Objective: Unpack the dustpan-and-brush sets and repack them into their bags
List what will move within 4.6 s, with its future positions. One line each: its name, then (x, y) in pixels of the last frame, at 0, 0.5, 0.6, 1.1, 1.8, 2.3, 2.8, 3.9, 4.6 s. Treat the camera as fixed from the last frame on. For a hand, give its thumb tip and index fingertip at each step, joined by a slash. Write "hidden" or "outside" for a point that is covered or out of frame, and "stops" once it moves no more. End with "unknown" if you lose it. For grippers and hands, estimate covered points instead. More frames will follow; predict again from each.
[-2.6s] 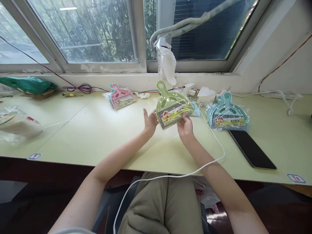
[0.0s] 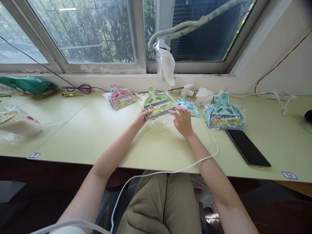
green dustpan-and-brush set in clear bag: (157, 105) (159, 107) (160, 107) (163, 107) (165, 107) (167, 109) (174, 103) (169, 102) (167, 103)
left hand: (153, 112)/(152, 106) (153, 114)/(154, 110) (154, 115)/(155, 110) (160, 123)/(161, 115) (161, 123)/(162, 114) (163, 125)/(161, 109) (166, 123)/(161, 104) (157, 110)/(158, 112) (156, 109)/(157, 112)
right hand: (177, 118)/(168, 112) (174, 113)/(171, 113) (175, 112)/(172, 113) (178, 111)/(176, 111) (179, 110)/(178, 107) (179, 113)/(180, 109) (183, 110)/(184, 110) (179, 110)/(178, 110) (178, 111)/(177, 110)

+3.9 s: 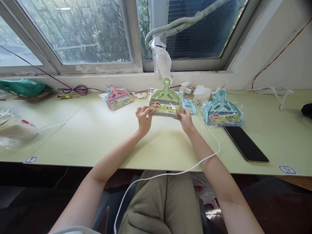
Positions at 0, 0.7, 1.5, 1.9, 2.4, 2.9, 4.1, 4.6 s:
green dustpan-and-brush set in clear bag: (166, 101) (164, 102) (160, 105) (162, 107) (161, 107) (163, 106) (169, 106) (182, 104)
left hand: (154, 109)/(156, 112) (154, 108)/(154, 111) (150, 110)/(142, 103) (153, 113)/(147, 105) (160, 116)/(146, 105) (159, 115)/(148, 104) (161, 112)/(157, 105) (173, 109)/(171, 103)
right hand: (176, 109)/(176, 109) (175, 110)/(175, 108) (173, 110)/(170, 109) (167, 113)/(174, 109) (165, 114)/(175, 108) (166, 113)/(177, 108) (181, 109)/(181, 107) (192, 109)/(197, 103)

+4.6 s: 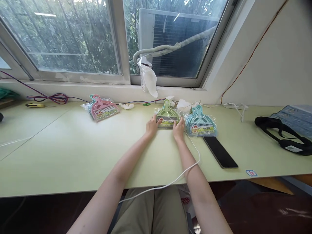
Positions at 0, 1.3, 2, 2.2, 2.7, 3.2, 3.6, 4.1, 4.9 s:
left hand: (159, 121)/(157, 115) (156, 121)/(155, 116) (168, 129)/(171, 126) (167, 130)/(171, 126) (159, 122)/(163, 120) (121, 119)/(125, 118) (137, 124)/(141, 125) (155, 129)/(159, 123) (157, 125)/(158, 120)
right hand: (175, 122)/(179, 116) (174, 127)/(172, 121) (173, 127)/(172, 121) (172, 126)/(171, 121) (170, 126)/(166, 120) (166, 129)/(160, 124) (162, 127)/(157, 121) (161, 126)/(158, 123) (172, 124)/(171, 122)

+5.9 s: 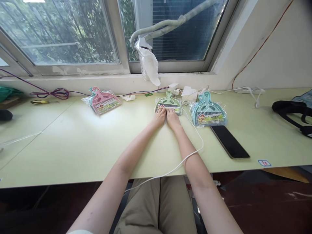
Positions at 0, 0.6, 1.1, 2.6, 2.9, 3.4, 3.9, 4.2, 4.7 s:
right hand: (169, 114)/(166, 110) (174, 116)/(176, 109) (174, 116)/(173, 110) (174, 115)/(175, 110) (173, 116)/(174, 109) (173, 116)/(175, 109) (171, 115)/(168, 109) stops

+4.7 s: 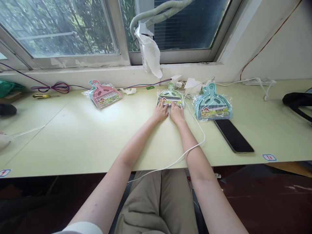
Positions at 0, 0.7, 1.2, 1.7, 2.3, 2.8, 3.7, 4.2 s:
right hand: (173, 110)/(172, 102) (178, 108)/(178, 103) (176, 109)/(177, 103) (173, 109)/(171, 103) stops

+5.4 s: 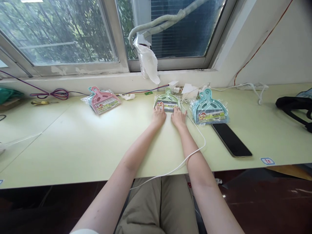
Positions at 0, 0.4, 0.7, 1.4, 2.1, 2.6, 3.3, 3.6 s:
left hand: (164, 112)/(163, 103) (164, 112)/(161, 104) (164, 112)/(162, 104) (166, 113)/(169, 107) stops

